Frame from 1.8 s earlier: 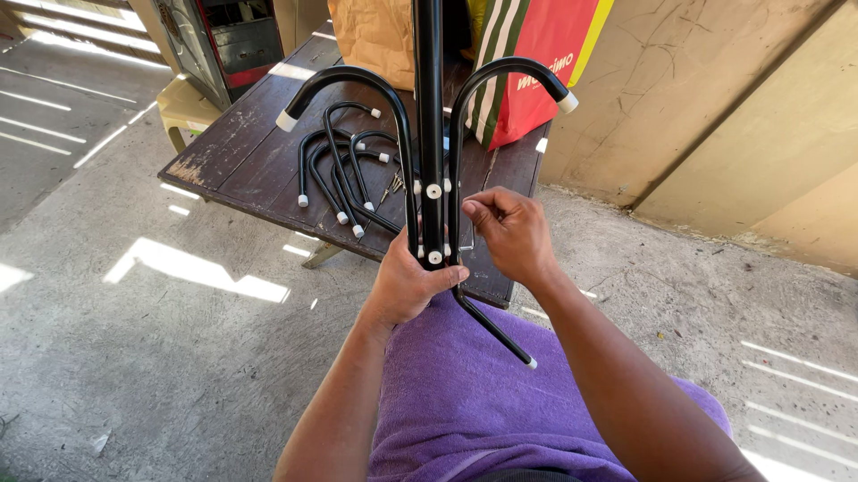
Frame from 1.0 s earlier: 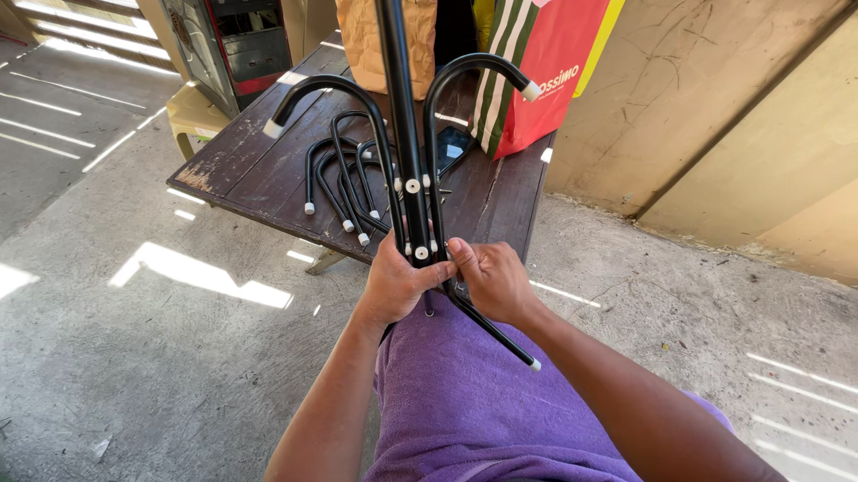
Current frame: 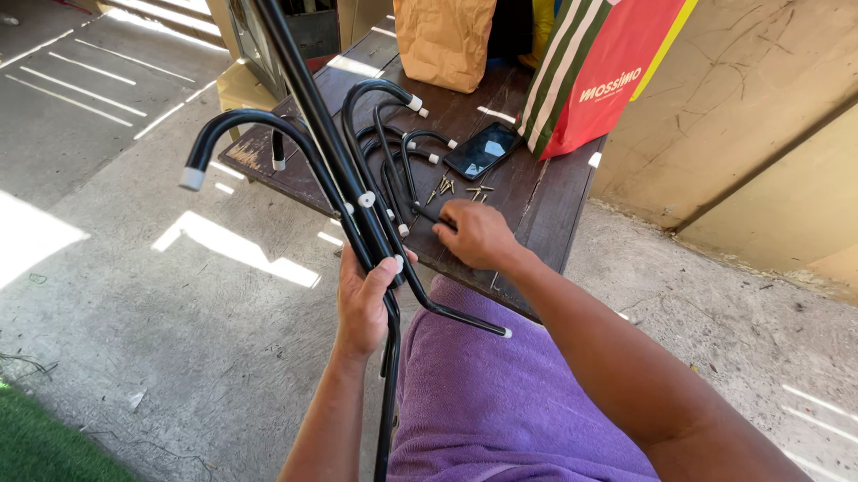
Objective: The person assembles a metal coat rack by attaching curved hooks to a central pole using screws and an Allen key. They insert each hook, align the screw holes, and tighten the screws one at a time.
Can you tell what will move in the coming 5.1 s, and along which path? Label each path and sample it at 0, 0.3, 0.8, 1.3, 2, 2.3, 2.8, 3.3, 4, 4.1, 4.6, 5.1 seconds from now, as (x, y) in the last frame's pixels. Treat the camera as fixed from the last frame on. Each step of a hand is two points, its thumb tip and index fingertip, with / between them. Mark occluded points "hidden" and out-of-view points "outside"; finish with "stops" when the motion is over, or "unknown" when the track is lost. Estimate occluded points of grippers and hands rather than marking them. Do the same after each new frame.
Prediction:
black coat rack pole with hooks: (357, 194) (374, 190) (433, 189) (441, 196) (434, 208) (436, 206) (434, 215) (441, 213) (477, 208) (483, 207) (489, 210) (492, 212)
long black double hook with white caps: (397, 181) (453, 134) (464, 190) (452, 201) (453, 211) (454, 212) (455, 222) (466, 224) (497, 223) (503, 222) (509, 225) (511, 229)
small metal screw: (484, 189) (484, 189) (484, 189) (484, 189) (484, 189) (484, 189) (484, 189) (489, 195) (510, 207) (516, 208) (521, 215) (521, 215)
left hand: (389, 258)/(386, 229) (415, 255)/(392, 214) (489, 276)/(443, 209) (488, 262)/(442, 208) (496, 253)/(431, 210) (491, 243)/(435, 208) (479, 244)/(446, 239) (483, 249)/(447, 234) (511, 245)/(467, 231) (515, 245)/(470, 229) (520, 249)/(476, 231) (523, 251)/(481, 231)
right hand: (434, 230)/(444, 222) (481, 236)/(490, 231) (507, 338)/(507, 304) (500, 338)/(502, 308) (496, 344)/(497, 316) (492, 343)/(492, 317) (492, 362)/(492, 326) (492, 207)/(489, 193) (522, 216)/(531, 208) (524, 214)/(535, 208) (521, 219)/(530, 213) (547, 220)/(534, 213)

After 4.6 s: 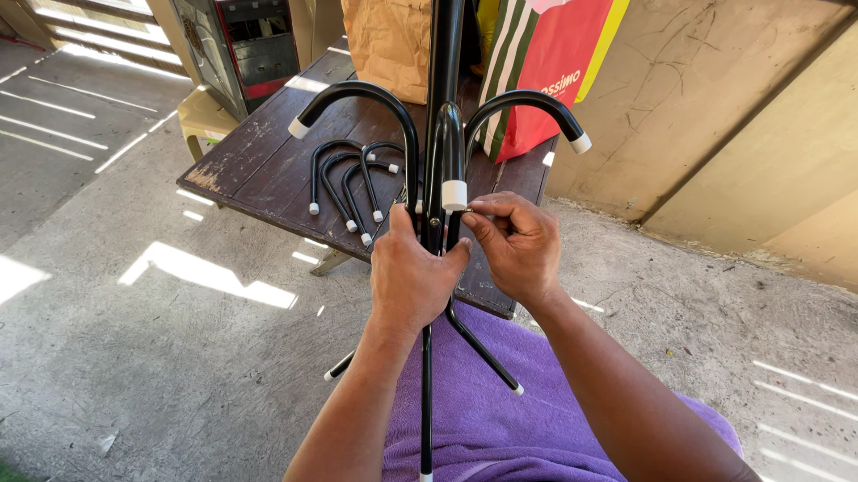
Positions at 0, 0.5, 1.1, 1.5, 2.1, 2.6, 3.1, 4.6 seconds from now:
right hand: (466, 213)/(474, 208) (487, 211)/(479, 208) (496, 230)/(486, 207) (474, 239)/(480, 188) (469, 223)/(473, 226) (486, 216)/(493, 210) (482, 212)/(491, 209) (479, 163)/(491, 162)

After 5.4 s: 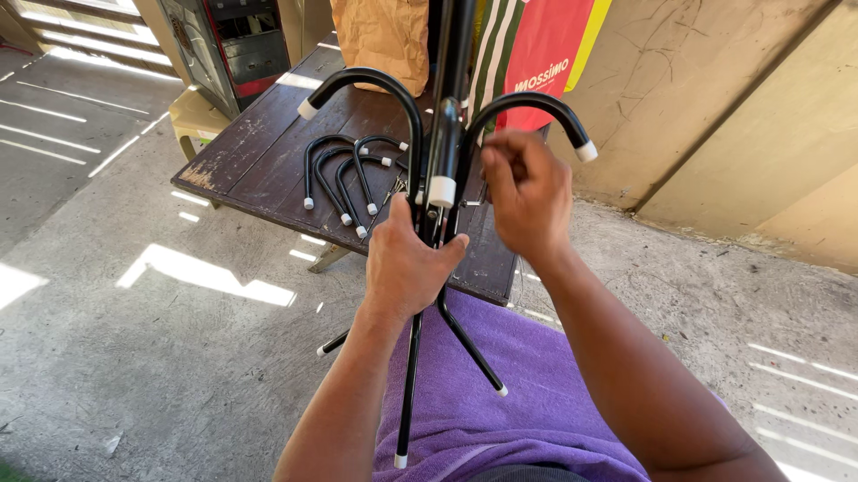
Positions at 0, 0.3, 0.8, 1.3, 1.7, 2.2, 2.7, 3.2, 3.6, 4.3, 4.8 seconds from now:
black coat rack pole with hooks: (434, 201) (426, 190) (421, 191) (422, 192) (428, 195) (426, 201) (427, 198) (431, 199) (416, 195) (380, 189) (402, 192)
silver Allen key: (483, 195) (468, 197) (462, 219) (461, 197) (471, 215) (475, 195) (461, 201) (465, 205) (452, 190) hidden hidden
long black double hook with white caps: (454, 213) (447, 202) (442, 205) (444, 203) (449, 208) (449, 212) (447, 209) (452, 211) (438, 203) (404, 194) (425, 200)
small metal screw: (465, 204) (455, 193) (449, 196) hidden hidden hidden hidden hidden hidden hidden hidden
left hand: (465, 237)/(425, 218) (457, 226)/(414, 211) (453, 231)/(415, 214) (455, 226)/(413, 209) (457, 234)/(413, 207) (459, 242)/(416, 211) (460, 234)/(418, 204) (468, 245)/(420, 200) (457, 261)/(417, 204) (417, 263)/(412, 225) (429, 272)/(425, 231)
right hand: (485, 152)/(489, 148) (472, 192)/(462, 213) (455, 244)/(474, 213) (466, 209)/(460, 216) (458, 255)/(468, 234) (483, 171)/(488, 159) (461, 199)/(473, 213) (467, 193)/(478, 240) (454, 196)/(451, 196) (423, 198)/(440, 192) (430, 200)/(434, 191)

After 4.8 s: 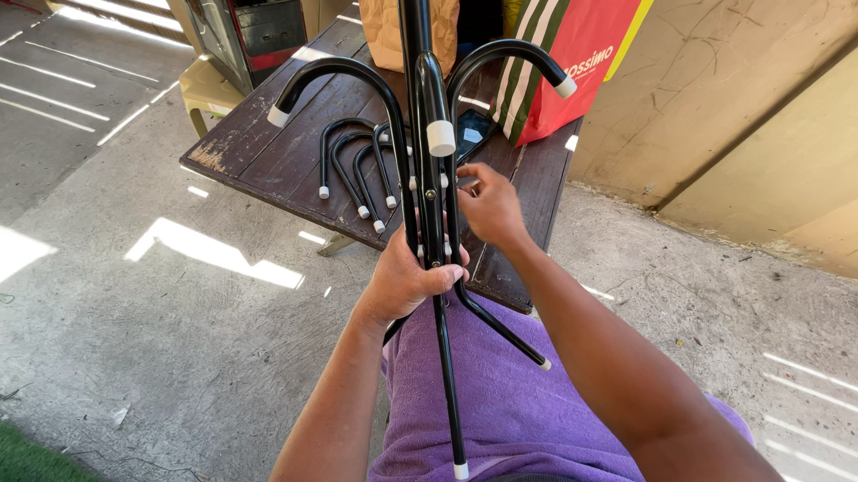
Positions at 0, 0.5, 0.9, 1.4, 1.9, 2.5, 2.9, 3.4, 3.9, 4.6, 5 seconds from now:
black coat rack pole with hooks: (429, 185) (435, 174) (455, 188) (457, 185) (438, 179) (435, 180) (441, 183) (433, 180) (436, 179) (433, 164) (435, 166)
silver Allen key: hidden hidden hidden hidden (500, 245) (487, 249) (490, 253) (482, 247) (491, 255) (487, 249) (479, 229)
long black double hook with white caps: (453, 194) (459, 189) (476, 202) (478, 200) (462, 194) (459, 195) (464, 199) (457, 194) (460, 193) (455, 180) (458, 182)
small metal screw: (468, 186) (468, 236) (470, 238) (471, 242) (473, 246) (471, 247) (476, 251) (468, 246) (471, 245) (467, 231) hidden
left hand: (453, 272)/(450, 227) (461, 267)/(454, 222) (473, 278)/(467, 228) (471, 277)/(466, 225) (462, 267)/(458, 220) (463, 269)/(456, 227) (463, 274)/(458, 225) (456, 270)/(453, 227) (463, 266)/(457, 228) (458, 253)/(449, 218) (456, 256)/(452, 217)
right hand: (454, 190)/(459, 180) (471, 245)/(476, 235) (482, 239)/(487, 267) (483, 253)/(486, 259) (505, 244)/(501, 225) (485, 251)/(488, 247) (485, 247)/(495, 249) (477, 251)/(485, 249) (474, 277)/(487, 261) (479, 290)/(495, 286) (473, 196)/(483, 215)

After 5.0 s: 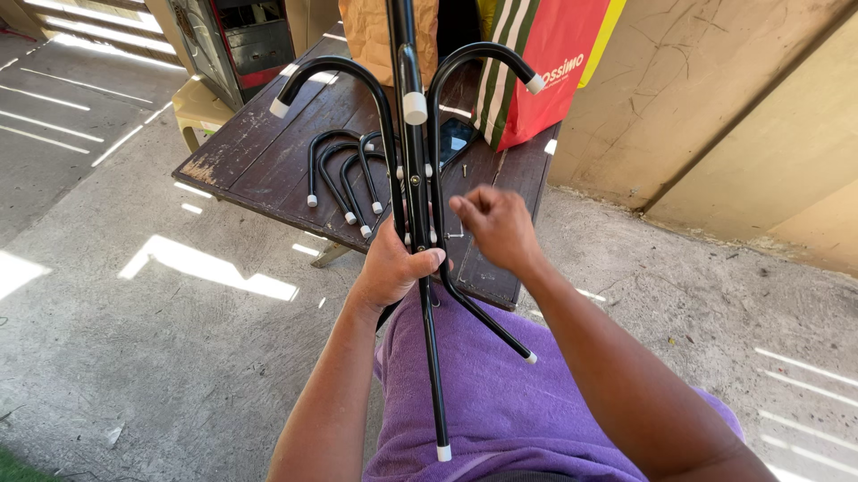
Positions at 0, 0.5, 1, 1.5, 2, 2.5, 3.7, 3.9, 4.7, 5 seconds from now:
black coat rack pole with hooks: (414, 171) (411, 171) (415, 175) (429, 185) (424, 186) (460, 197) (650, 176) (701, 184) (705, 217) (643, 257)
silver Allen key: (461, 230) (459, 234) (464, 249) (469, 234) (467, 253) (490, 284) (699, 258) (736, 266) hidden hidden
long black double hook with white caps: (437, 186) (434, 185) (439, 189) (451, 199) (448, 198) (480, 207) (669, 197) (715, 206) (668, 245) hidden
left hand: (438, 255)/(434, 220) (437, 256)/(433, 220) (439, 258)/(434, 225) (448, 266)/(445, 224) (445, 268)/(438, 229) (468, 278)/(464, 234) (651, 269)/(641, 251) (695, 271)/(691, 245) (642, 271)/(637, 233) (580, 279)/(559, 268)
right hand: (453, 199)/(464, 217) (454, 246)/(470, 236) (470, 267)/(465, 279) (463, 197)/(473, 204) (463, 278)/(474, 289) (486, 251)/(484, 282) (695, 251)/(683, 257) (731, 254)/(718, 261) (820, 133)/(840, 145) (655, 224)/(674, 238)

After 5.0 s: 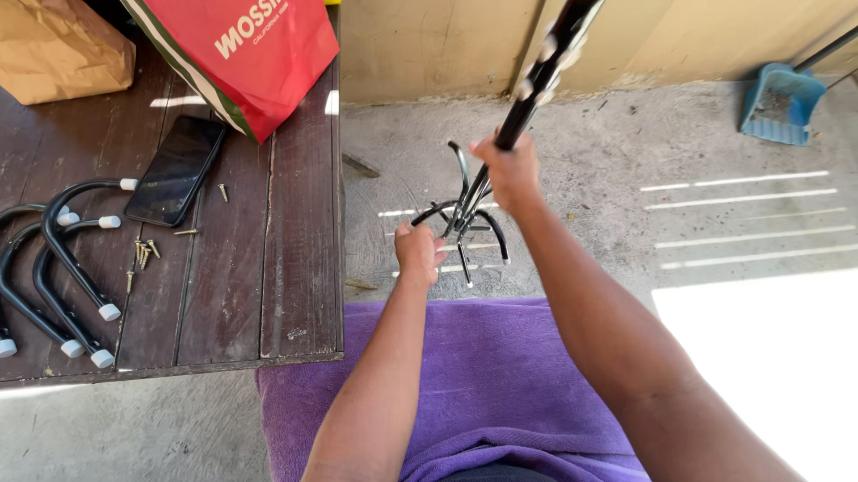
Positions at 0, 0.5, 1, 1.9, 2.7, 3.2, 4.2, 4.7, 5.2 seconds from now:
black coat rack pole with hooks: (483, 181) (454, 207) (435, 224) (424, 254) (424, 254) (424, 254) (444, 212) (423, 237) (415, 253)
short black hook with white caps: (52, 233) (52, 233) (52, 233) (52, 233) outside (375, 130) (555, 144) (489, 148) (471, 155)
left hand: (431, 232)/(410, 222) (473, 200)/(443, 169) (442, 220)/(431, 207) (211, 289)/(188, 270) (3, 297)/outside (385, 244)/(366, 237) (467, 194)/(444, 169) (443, 223)/(436, 195) (466, 223)/(456, 212)
right hand: (472, 146)/(496, 158) (442, 200)/(443, 205) (481, 231)/(504, 218) (287, 278)/(317, 283) (157, 242)/(177, 233) (431, 249)/(424, 244) (540, 176)/(518, 172) (476, 194)/(460, 188) (450, 202)/(451, 203)

